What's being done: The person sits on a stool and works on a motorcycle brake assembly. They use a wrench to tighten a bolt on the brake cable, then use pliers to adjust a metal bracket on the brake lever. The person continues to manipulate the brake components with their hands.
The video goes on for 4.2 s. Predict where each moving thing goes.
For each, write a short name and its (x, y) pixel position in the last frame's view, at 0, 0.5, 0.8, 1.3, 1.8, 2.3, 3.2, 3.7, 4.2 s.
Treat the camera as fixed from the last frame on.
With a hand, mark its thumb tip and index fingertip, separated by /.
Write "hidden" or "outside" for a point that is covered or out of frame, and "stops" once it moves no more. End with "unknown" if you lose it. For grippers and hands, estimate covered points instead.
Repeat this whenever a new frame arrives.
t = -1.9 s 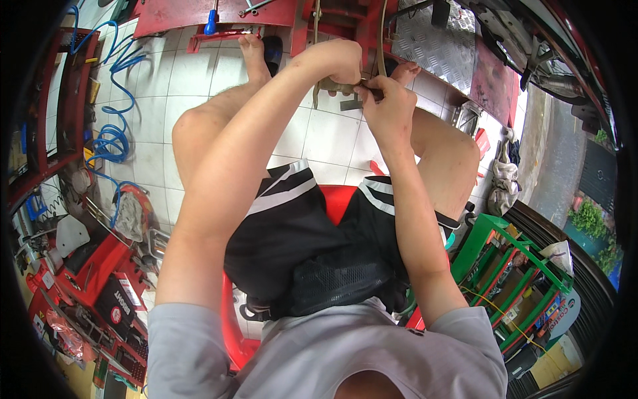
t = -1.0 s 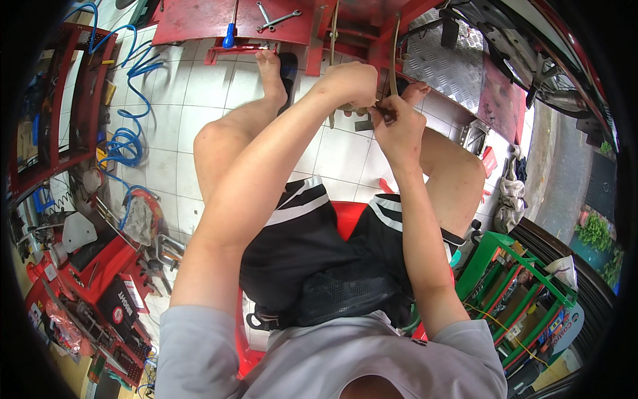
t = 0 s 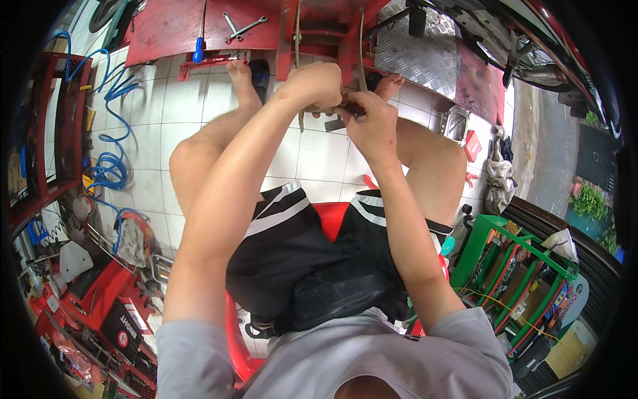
brass-coloured U-shaped metal bracket: (327, 109) (326, 109) (326, 110) (326, 109) (324, 110) (327, 110) (326, 109) (326, 108) (344, 106)
left hand: (324, 97)/(330, 97) (327, 98)/(330, 98) (324, 96)/(329, 97) (323, 97)/(328, 99) (323, 97)/(329, 98) (326, 98)/(330, 100) (326, 100)/(331, 101) (340, 102)/(330, 107) (341, 103)/(328, 105)
right hand: (344, 108)/(345, 98) (345, 107)/(349, 100) (340, 107)/(347, 99) (345, 111)/(346, 100) (341, 109)/(345, 101) (345, 110)/(347, 104) (341, 108)/(353, 107) (343, 109)/(348, 104) (348, 122)/(348, 124)

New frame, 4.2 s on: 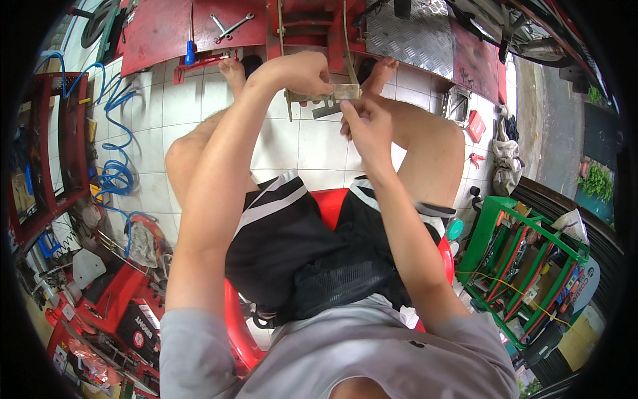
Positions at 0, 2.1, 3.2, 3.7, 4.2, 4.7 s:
brass-coloured U-shaped metal bracket: (333, 92) (324, 83) (323, 84) (317, 83) (323, 84) (323, 85)
grey slotted metal plate: (327, 110) (309, 100) stops
left hand: (329, 89)/(317, 92) (316, 90)/(320, 84) (312, 92)/(320, 86) (309, 89)/(312, 79) (316, 94)/(321, 86) (316, 91)/(319, 84)
right hand: (338, 107)/(339, 110) (308, 91)/(303, 86) (311, 90)/(301, 87) (302, 91)/(293, 88) (306, 92)/(300, 88) (306, 93)/(300, 88)

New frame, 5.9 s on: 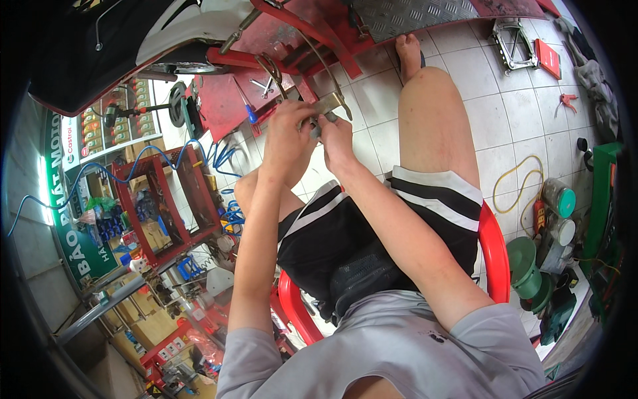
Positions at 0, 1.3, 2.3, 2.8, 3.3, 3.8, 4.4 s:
grey slotted metal plate: (322, 124) (323, 127) (333, 121) (331, 123) (329, 123) (332, 125) (336, 121)
left hand: (310, 117)/(311, 108) (314, 120)/(312, 112) (315, 121)/(317, 112) (315, 121)/(316, 112) (315, 120)/(314, 112) (315, 119)/(311, 113) (319, 128)/(320, 123)

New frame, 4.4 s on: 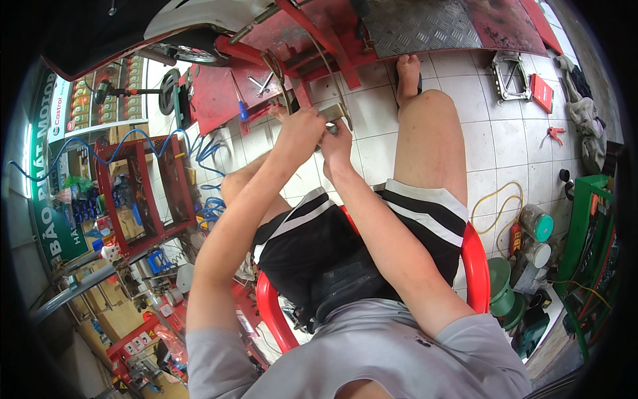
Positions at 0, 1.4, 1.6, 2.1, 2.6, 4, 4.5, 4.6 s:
brass-coloured U-shaped metal bracket: (330, 113) (320, 117) (314, 122) (320, 116) (329, 117) (345, 119) (344, 129) (342, 131)
grey slotted metal plate: (330, 130) (326, 129) hidden hidden hidden (338, 112) (339, 118) (339, 119)
left hand: (313, 134)/(315, 129) (314, 122)/(313, 127) (314, 136)/(313, 138) (405, 189)/(401, 179) (352, 207)/(352, 195) (326, 112)/(328, 117) (324, 118)/(319, 125) (325, 117)/(319, 125)
right hand: (318, 129)/(319, 119) (320, 129)/(319, 117) (319, 127)/(318, 117) (321, 114)/(328, 107) (333, 124)/(331, 98) (331, 143)/(332, 138) (406, 38)/(401, 37) (405, 36)/(399, 32)

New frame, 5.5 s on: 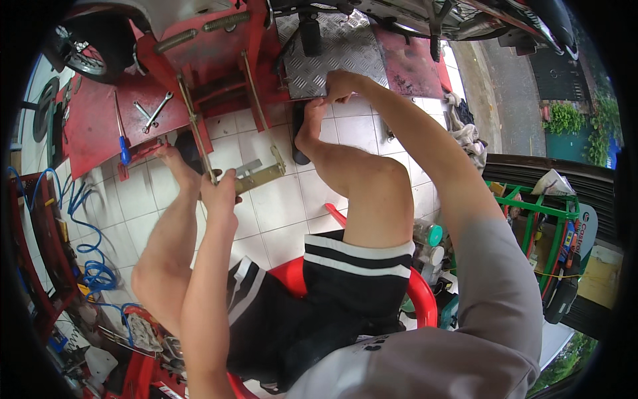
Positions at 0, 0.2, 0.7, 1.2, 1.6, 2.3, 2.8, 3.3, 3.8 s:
grey slotted metal plate: (248, 168) (245, 168) (238, 174) stops
left hand: (232, 169)/(221, 170) (224, 168)/(219, 169) (224, 164)/(228, 165) (223, 162)/(224, 164) (223, 161)/(225, 162) (224, 160)/(225, 161) (224, 160)/(226, 161) (226, 159)/(229, 159) (223, 165)/(227, 167)
right hand: (332, 105)/(337, 101) (302, 143)/(299, 138) (259, 173)/(251, 168) (259, 172)/(252, 167) (257, 177)/(255, 163) (252, 174)/(247, 167) (239, 169)/(257, 159) (253, 173)/(251, 164) (258, 177)/(253, 169)

